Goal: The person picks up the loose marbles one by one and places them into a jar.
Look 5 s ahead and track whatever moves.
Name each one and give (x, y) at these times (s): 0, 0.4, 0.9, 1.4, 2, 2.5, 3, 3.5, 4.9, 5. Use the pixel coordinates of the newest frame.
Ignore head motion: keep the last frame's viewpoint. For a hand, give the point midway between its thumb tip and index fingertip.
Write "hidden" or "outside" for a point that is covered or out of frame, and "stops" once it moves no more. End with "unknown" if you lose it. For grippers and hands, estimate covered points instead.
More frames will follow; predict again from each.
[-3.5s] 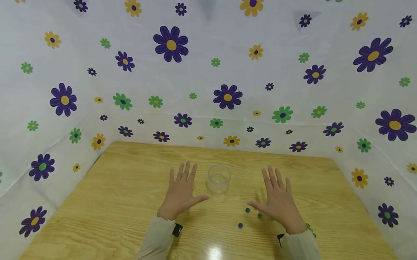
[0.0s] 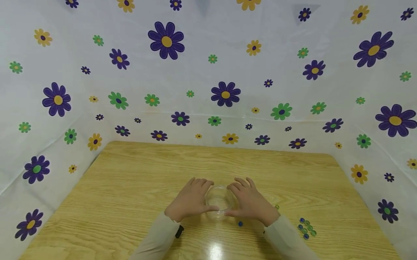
light green marble: hidden hidden hidden hidden hidden hidden (262, 192) (237, 148) stops
left hand: (210, 191) (208, 177) (213, 186) (211, 192) stops

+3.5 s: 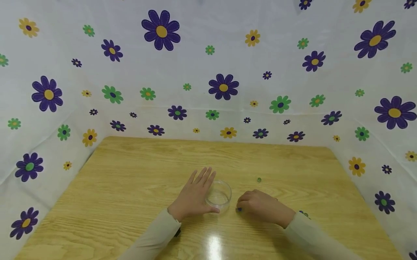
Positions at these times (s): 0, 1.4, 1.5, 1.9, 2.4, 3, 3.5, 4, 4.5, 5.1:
blue marble: (239, 210) hidden hidden hidden hidden (241, 198) (233, 194) (225, 193) (223, 198) (221, 192)
right hand: (234, 204) (230, 206) (231, 206) (230, 204) (231, 203) (232, 195) (225, 190) (218, 189) stops

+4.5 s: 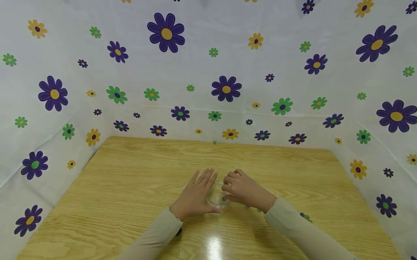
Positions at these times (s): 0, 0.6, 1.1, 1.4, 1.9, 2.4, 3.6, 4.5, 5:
yellow marble: hidden hidden hidden hidden hidden (264, 185) (265, 186) (266, 183) (255, 180)
right hand: (218, 190) (216, 188) (223, 185) (233, 184) (248, 184) (256, 186) (257, 184) (257, 183) (247, 181)

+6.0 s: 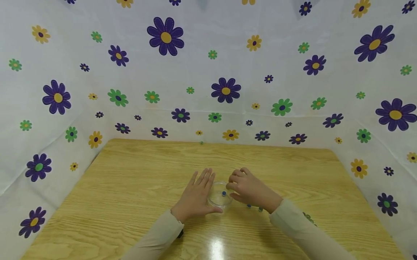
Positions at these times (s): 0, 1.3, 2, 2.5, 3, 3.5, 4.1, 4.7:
right hand: (222, 188) (230, 189) (241, 187) (247, 187) (251, 196) (251, 202) stops

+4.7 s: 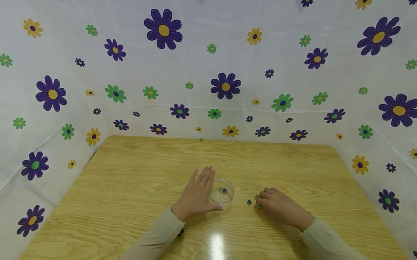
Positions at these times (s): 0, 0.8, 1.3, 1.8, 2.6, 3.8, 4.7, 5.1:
dark teal marble: (261, 206) (261, 206) (262, 206) (262, 205) (254, 189) (228, 189) (215, 191) (215, 191)
right hand: (250, 202) (252, 202) (252, 202) (253, 202) (244, 184) (222, 186) stops

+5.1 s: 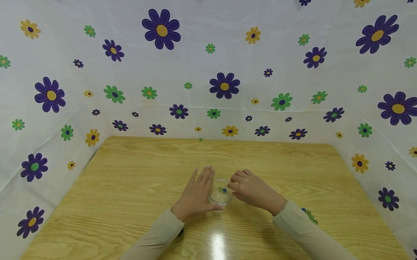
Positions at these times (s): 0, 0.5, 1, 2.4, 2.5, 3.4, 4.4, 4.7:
right hand: (223, 186) (225, 186) (233, 184) (245, 191) (245, 191) (247, 193) (249, 188) (246, 186)

